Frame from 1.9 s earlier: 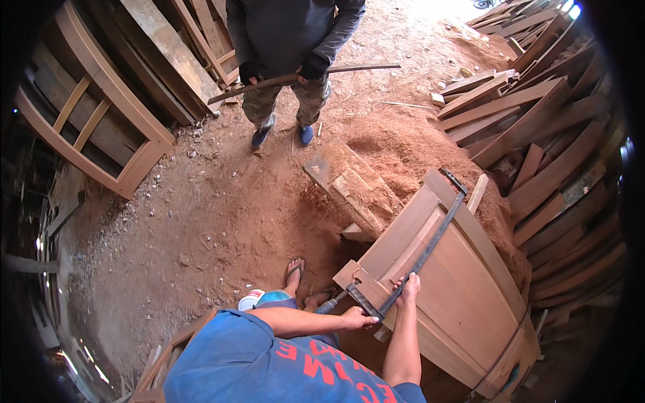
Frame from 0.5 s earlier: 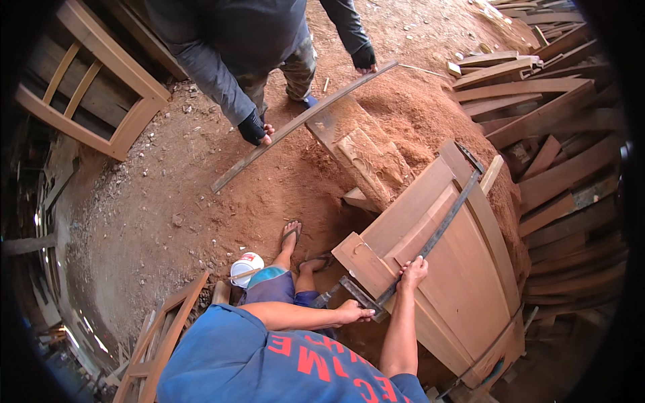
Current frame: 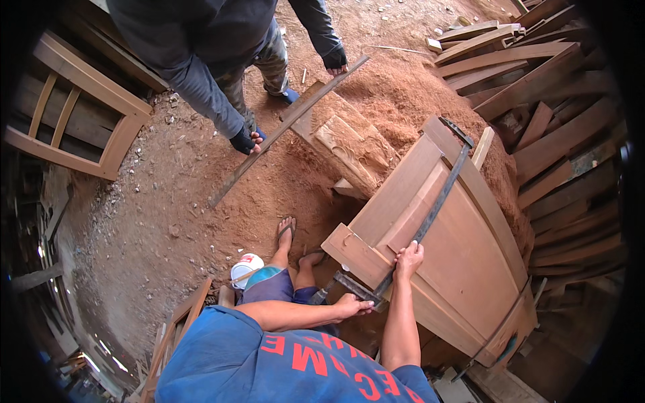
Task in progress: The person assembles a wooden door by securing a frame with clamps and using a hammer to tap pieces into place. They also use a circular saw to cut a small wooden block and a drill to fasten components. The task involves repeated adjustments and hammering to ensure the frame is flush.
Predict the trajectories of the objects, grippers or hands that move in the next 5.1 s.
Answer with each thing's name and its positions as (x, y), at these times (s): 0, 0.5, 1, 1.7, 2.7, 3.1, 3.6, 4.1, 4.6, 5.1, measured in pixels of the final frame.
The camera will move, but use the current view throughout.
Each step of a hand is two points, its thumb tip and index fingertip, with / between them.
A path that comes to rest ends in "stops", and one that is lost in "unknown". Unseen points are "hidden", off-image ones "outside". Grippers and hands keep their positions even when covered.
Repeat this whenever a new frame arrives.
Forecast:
long metal bar clamp: (427, 222) (427, 222) (427, 224) (427, 219) (424, 218) (423, 218) (421, 214) (422, 215) (422, 216) (414, 215)
left hand: (373, 302)/(373, 304) (374, 304)/(376, 306) (374, 303)/(376, 307) (372, 299)/(372, 302) (366, 297)/(362, 304) (366, 297)/(367, 300) (365, 296)/(363, 301) (363, 295)/(363, 300) (363, 296)/(363, 299) (349, 295)/(349, 297)
right hand: (416, 241)/(409, 246) (416, 242)/(410, 247) (417, 242)/(411, 248) (409, 243)/(415, 248) (359, 303)/(357, 303) (369, 301)/(368, 295) (367, 295)/(358, 299) (414, 231)/(413, 235) (415, 226)/(413, 230) (408, 226)/(405, 232)

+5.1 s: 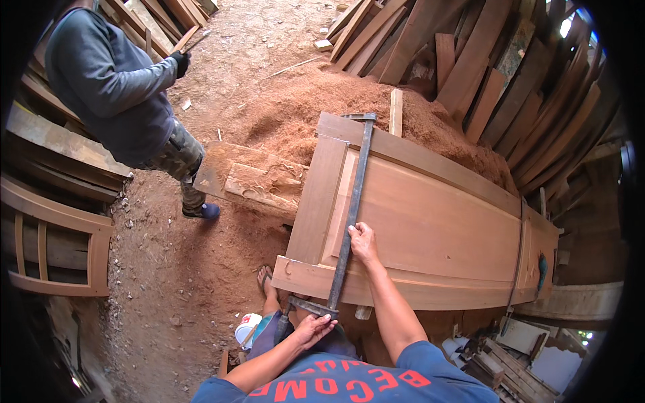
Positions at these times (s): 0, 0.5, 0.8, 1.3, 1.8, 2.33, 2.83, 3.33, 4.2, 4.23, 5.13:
left hand: (328, 316)/(330, 317) (323, 316)/(325, 314) (330, 317)/(332, 317) (335, 317)/(338, 316) (334, 317)/(336, 315) (331, 316)/(333, 315) (330, 310)/(331, 311) (330, 309)/(332, 311) (334, 308)/(333, 309) (333, 308)/(333, 309) (323, 297)/(325, 300)
right hand: (351, 226)/(351, 233) (346, 222)/(345, 225) (350, 227)/(350, 231) (353, 226)/(355, 231) (354, 229)/(355, 232) (355, 208)/(360, 215) (353, 215)/(357, 221) (320, 344)/(322, 340) (277, 321)/(287, 320) (277, 320)/(287, 320) (287, 306)/(295, 298)

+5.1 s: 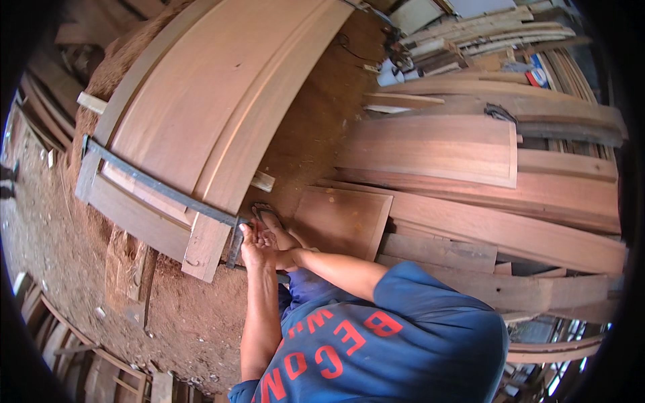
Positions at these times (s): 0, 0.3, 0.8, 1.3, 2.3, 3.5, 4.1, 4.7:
long metal bar clamp: (157, 186) (162, 188) (159, 183) (135, 204) (133, 218) (112, 206) (116, 197) (132, 203)
left hand: (240, 226)/(250, 221) (244, 263)/(244, 260) (222, 256)/(228, 251) (217, 263)/(224, 255) (225, 241)/(225, 239) (233, 265)/(239, 260) (269, 276)/(271, 268) (280, 256)/(280, 251)
right hand: (259, 257)/(253, 246) (252, 275)/(251, 276) (265, 280)/(269, 277) (266, 279)/(271, 275) (276, 268)/(278, 259) (272, 284)/(276, 280) (277, 280)/(279, 269) (316, 230)/(314, 226)

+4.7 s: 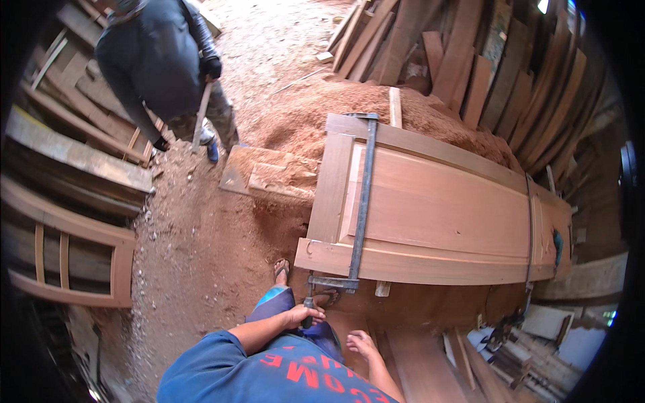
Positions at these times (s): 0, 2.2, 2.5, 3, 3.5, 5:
long metal bar clamp: (365, 199) (364, 207) (365, 197) (373, 185) stops
long thin wooden strip: (204, 104) (204, 104) (204, 104) (254, 191) (260, 189) (405, 257)
black pen: hidden hidden (317, 226) (258, 221) (262, 217) hidden
left hand: (322, 315)/(324, 313) (314, 305)/(313, 304) (315, 297)/(305, 293) (232, 275)/(233, 273) (241, 280)/(242, 278) (432, 284)/(433, 269)

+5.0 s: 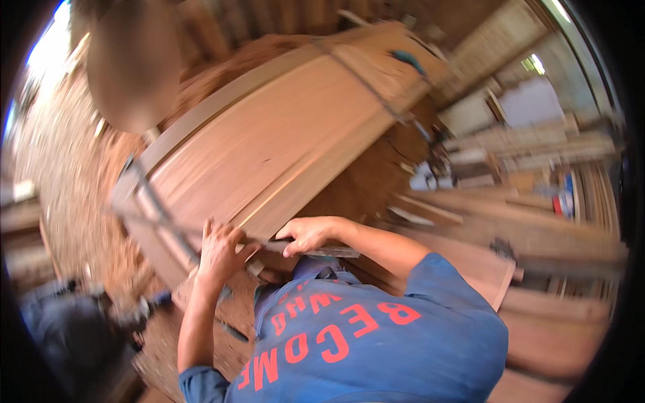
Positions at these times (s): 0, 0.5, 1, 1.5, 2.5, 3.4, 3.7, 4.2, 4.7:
long thin wooden strip: (230, 238) (289, 165) (340, 125) (380, 94) (428, 64) (416, 74) stops
black pen: hidden (440, 174) (565, 176) hidden hidden hidden hidden hidden hidden
red and grey circular saw: hidden (442, 136) (442, 136) (442, 136) (442, 136) (442, 136) (442, 136) (443, 134) (449, 112)
left hand: (255, 246)/(242, 234) (311, 158)/(301, 161) (368, 118)/(354, 119) (403, 89)/(394, 87) (441, 65)/(440, 60) (443, 114)/(440, 113) (434, 114)/(424, 109) (438, 114)/(430, 106) (447, 113)/(444, 116)
right hand: (285, 253)/(283, 248) (440, 179)/(439, 172) (564, 178)/(565, 172) (545, 124)/(550, 121) (460, 170)/(459, 171) (456, 135)/(455, 138) (444, 128)/(442, 130) (436, 142)/(437, 145) (445, 120)/(445, 120)

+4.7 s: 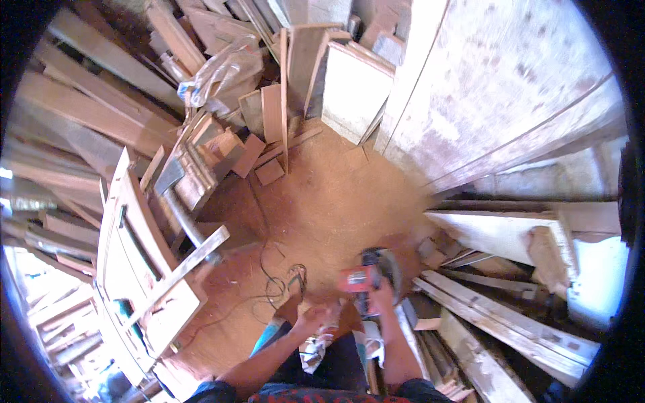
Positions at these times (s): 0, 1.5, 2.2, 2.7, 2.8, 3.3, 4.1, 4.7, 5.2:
red and grey circular saw: (369, 279) (263, 337) (243, 369) (228, 368) (230, 368) (222, 373) (215, 398) outside outside
black saw power cord with plug: hidden (281, 338) (297, 276) (274, 358) (266, 314) (343, 334) (304, 349) (292, 318) (334, 247)
left hand: (327, 313)/(326, 311) (290, 343)/(280, 329) (264, 384)/(267, 363) (245, 352)/(249, 353) (257, 364)/(260, 359) (235, 361)/(241, 362) (234, 392)/(238, 390) outside outside
right hand: (367, 287)/(376, 278) (297, 354)/(294, 347) (322, 275)/(325, 264) (302, 374)/(312, 383) (294, 327)/(302, 328) (342, 346)/(343, 346) (321, 360)/(334, 364) (333, 323)/(341, 312) (386, 205)/(392, 196)

